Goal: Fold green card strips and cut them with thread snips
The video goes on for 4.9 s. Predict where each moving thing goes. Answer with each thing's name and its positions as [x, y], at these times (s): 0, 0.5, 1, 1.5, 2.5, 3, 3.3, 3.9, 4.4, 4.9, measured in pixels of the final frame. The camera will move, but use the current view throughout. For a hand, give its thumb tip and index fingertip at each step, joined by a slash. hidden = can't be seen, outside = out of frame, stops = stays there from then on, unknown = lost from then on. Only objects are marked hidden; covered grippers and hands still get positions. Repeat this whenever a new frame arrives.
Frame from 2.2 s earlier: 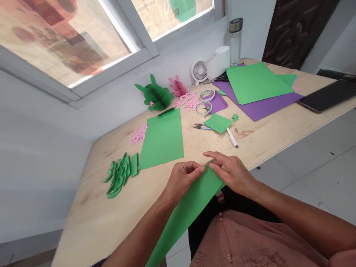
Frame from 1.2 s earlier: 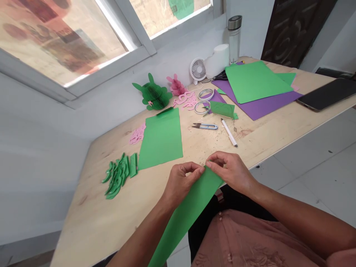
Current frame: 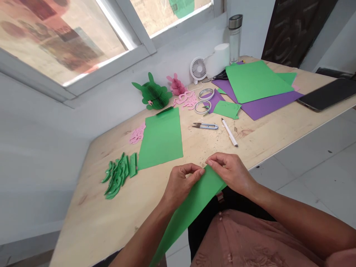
folded green card strip: [187, 209] [192, 210] [195, 210] [198, 209] [193, 172] [187, 175] stops
left hand: [206, 170]/[206, 176] [207, 168]/[205, 173] [208, 169]/[207, 172] [209, 167]/[207, 171] [165, 186]/[169, 171] [204, 186]/[193, 165] [191, 187]/[179, 171] [179, 187]/[169, 172] [178, 189]/[167, 173] [178, 189]/[164, 173]
right hand: [209, 162]/[208, 170] [208, 166]/[204, 162] [210, 165]/[209, 168] [209, 165]/[208, 169] [210, 148]/[213, 149] [211, 149]/[215, 148] [212, 148]/[217, 147] [211, 148]/[217, 148] [211, 150]/[217, 149] [211, 150]/[217, 152]

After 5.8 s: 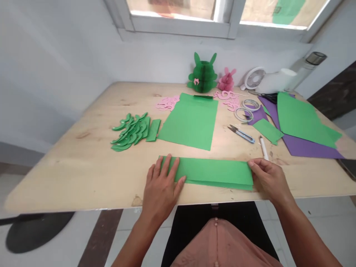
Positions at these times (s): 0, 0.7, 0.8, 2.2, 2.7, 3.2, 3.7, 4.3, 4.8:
folded green card strip: [205, 171] [204, 172] [204, 172] [197, 178] [199, 179] [206, 182] [207, 182] [203, 183] [201, 182]
left hand: [181, 177]/[179, 160] [181, 177]/[178, 160] [181, 177]/[178, 160] [239, 172]/[240, 180] [242, 172]/[241, 179] [223, 171]/[218, 178] [177, 161]/[180, 152] [143, 195]/[144, 179] [147, 205]/[146, 190]
right hand: [247, 161]/[248, 166] [248, 162]/[249, 168] [248, 162]/[249, 168] [245, 172]/[244, 179] [247, 171]/[246, 178] [254, 171]/[254, 178] [250, 169]/[249, 160] [178, 197]/[172, 185] [181, 189]/[174, 178]

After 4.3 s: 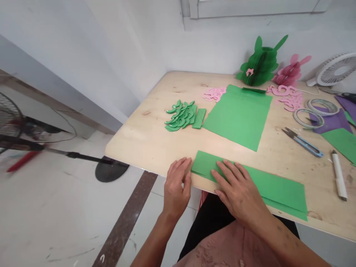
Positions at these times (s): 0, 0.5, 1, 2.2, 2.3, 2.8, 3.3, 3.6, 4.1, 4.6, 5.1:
left hand: [189, 174]/[192, 160] [191, 183]/[194, 170] [190, 186]/[196, 175] [200, 196]/[206, 188] [200, 197]/[206, 189] [200, 193]/[205, 181] stops
right hand: [217, 187]/[212, 173] [221, 181]/[215, 168] [216, 177]/[211, 166] [210, 187]/[201, 174] [210, 187]/[201, 173] [209, 188]/[200, 173] [208, 187]/[200, 172] [203, 183]/[198, 166] [200, 178]/[199, 159] [203, 171]/[201, 157] [202, 172]/[202, 156]

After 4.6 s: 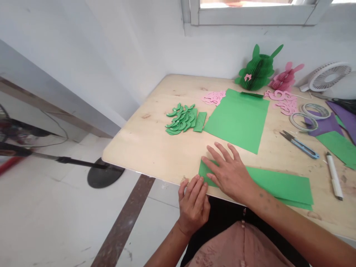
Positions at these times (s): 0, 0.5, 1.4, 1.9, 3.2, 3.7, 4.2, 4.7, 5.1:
folded green card strip: [254, 182] [255, 182] [257, 183] [250, 180] [247, 180] [248, 181] [250, 181] [246, 181] [254, 183]
left hand: [203, 196]/[209, 184] [203, 196]/[209, 185] [203, 171]/[210, 157] [202, 175]/[208, 160] [206, 177]/[213, 165] stops
right hand: [206, 174]/[203, 160] [205, 176]/[205, 159] [209, 179]/[205, 163] [209, 180]/[203, 167] [214, 199]/[214, 172] [251, 199]/[249, 173] [290, 196]/[291, 174] [241, 195]/[244, 172] [291, 202]/[293, 179]

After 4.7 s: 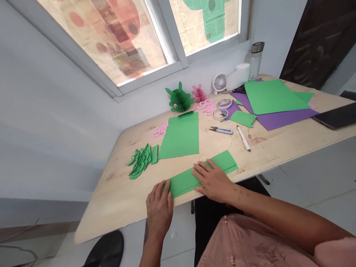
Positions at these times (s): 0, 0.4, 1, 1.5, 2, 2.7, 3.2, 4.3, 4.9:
folded green card strip: [199, 176] [202, 174] [198, 176] [200, 173] [201, 173] [200, 175] [197, 176] [190, 177] [192, 175]
left hand: [169, 194]/[169, 181] [169, 194]/[170, 180] [170, 193]/[171, 181] [189, 187]/[190, 170] [168, 192]/[168, 178] [155, 201]/[158, 188] [160, 210]/[162, 199] [166, 212]/[164, 200] [167, 211]/[165, 199]
right hand: [194, 190]/[191, 171] [229, 170]/[224, 154] [207, 177]/[201, 163] [192, 188]/[184, 177] [192, 189]/[185, 177] [192, 189]/[186, 176] [190, 193]/[182, 184] [176, 205]/[166, 195] [176, 205]/[165, 195]

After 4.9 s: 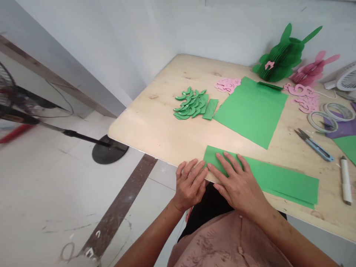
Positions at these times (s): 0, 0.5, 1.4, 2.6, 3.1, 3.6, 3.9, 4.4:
left hand: [202, 181]/[209, 171] [203, 181]/[209, 170] [202, 181]/[209, 172] [202, 182]/[210, 172] [202, 181]/[210, 172] [202, 181]/[212, 172] [202, 182]/[211, 172] [224, 183]/[223, 157]
right hand: [214, 184]/[208, 166] [205, 185]/[202, 163] [210, 166]/[208, 150] [210, 186]/[211, 157] [229, 166]/[232, 146] [216, 187]/[222, 158] [218, 185]/[223, 158] [220, 183]/[223, 158]

